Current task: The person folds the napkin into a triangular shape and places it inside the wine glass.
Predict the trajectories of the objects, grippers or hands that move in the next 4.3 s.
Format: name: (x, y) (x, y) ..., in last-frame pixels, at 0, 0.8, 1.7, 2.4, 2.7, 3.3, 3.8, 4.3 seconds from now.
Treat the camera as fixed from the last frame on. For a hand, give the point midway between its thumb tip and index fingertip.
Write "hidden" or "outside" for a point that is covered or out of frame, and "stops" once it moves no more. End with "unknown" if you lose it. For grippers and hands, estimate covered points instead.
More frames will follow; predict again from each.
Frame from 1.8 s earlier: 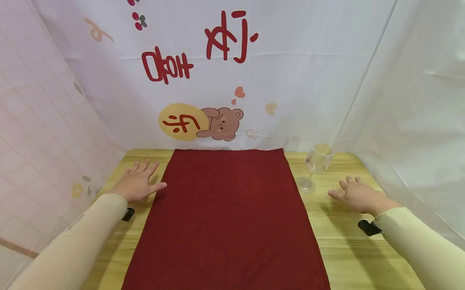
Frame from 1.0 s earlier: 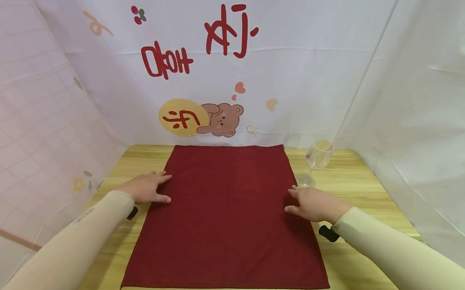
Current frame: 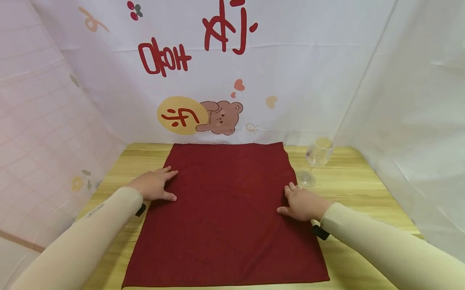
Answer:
left hand: (175, 187) (173, 191) (178, 181) (176, 185) (157, 223) (159, 217) (170, 195) (181, 186)
right hand: (284, 201) (281, 197) (246, 235) (281, 203) (282, 204) (282, 205) (283, 204) (269, 202)

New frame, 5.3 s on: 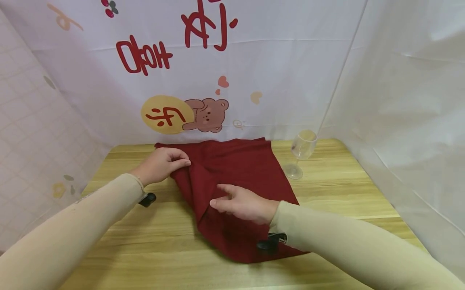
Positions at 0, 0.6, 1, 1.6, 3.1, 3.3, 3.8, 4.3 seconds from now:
left hand: (189, 165) (187, 162) (176, 161) (173, 173) (177, 183) (177, 185) (177, 183) (190, 165)
right hand: (214, 197) (219, 181) (216, 189) (222, 188) (238, 153) (237, 149) (233, 140) (232, 137)

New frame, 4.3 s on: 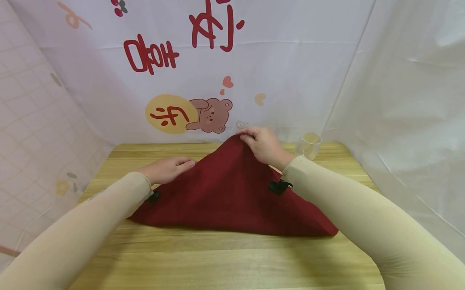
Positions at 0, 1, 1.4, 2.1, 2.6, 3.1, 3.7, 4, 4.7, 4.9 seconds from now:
dark red cloth napkin: (231, 196) (233, 187) stops
left hand: (195, 164) (217, 140) (219, 140) (218, 140) (217, 143) (215, 144) (214, 150) (213, 148) (208, 149) (206, 150)
right hand: (238, 136) (237, 125) (238, 124) (242, 135) (243, 153) (251, 150) (253, 155) (255, 152) stops

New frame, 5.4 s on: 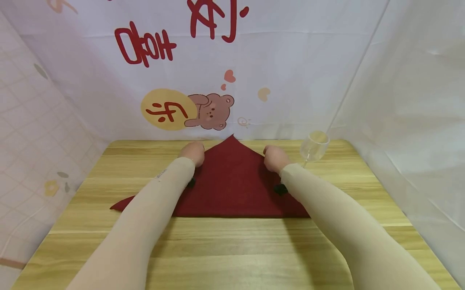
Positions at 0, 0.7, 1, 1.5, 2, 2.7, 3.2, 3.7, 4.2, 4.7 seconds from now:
left hand: (201, 155) (201, 163) (192, 181) (178, 198) (176, 199) (176, 198) (175, 196) (182, 185) (196, 192) (194, 188)
right hand: (267, 155) (263, 166) (272, 182) (292, 203) (292, 204) (292, 205) (292, 206) (280, 203) (269, 198) (268, 207)

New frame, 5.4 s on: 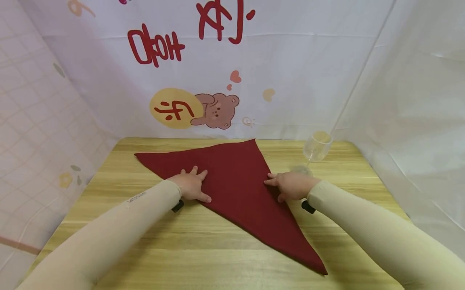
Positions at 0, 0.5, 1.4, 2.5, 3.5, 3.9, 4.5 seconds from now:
dark red cloth napkin: (232, 184) (227, 184) (223, 184) (226, 185) (227, 188) (226, 189) (213, 194)
left hand: (209, 186) (198, 178) (213, 181) (218, 172) (213, 180) (216, 180) (205, 186)
right hand: (273, 193) (263, 190) (248, 189) (260, 207) (268, 193) (266, 204) (263, 181)

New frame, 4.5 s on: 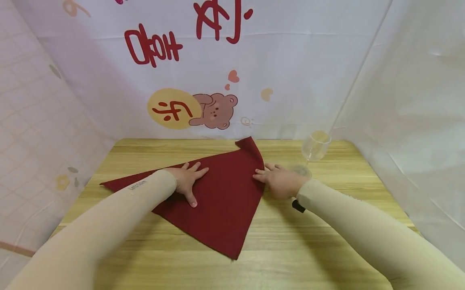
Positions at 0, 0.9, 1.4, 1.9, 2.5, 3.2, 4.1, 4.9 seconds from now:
dark red cloth napkin: (211, 194) (202, 196) (201, 196) (201, 195) (202, 195) (213, 191) (229, 185) (228, 186)
left hand: (203, 187) (194, 188) (195, 188) (197, 186) (198, 186) (209, 182) (223, 177) (216, 236)
right hand: (262, 181) (254, 153) (258, 159) (260, 154) (261, 163) (261, 182) (259, 188) (247, 230)

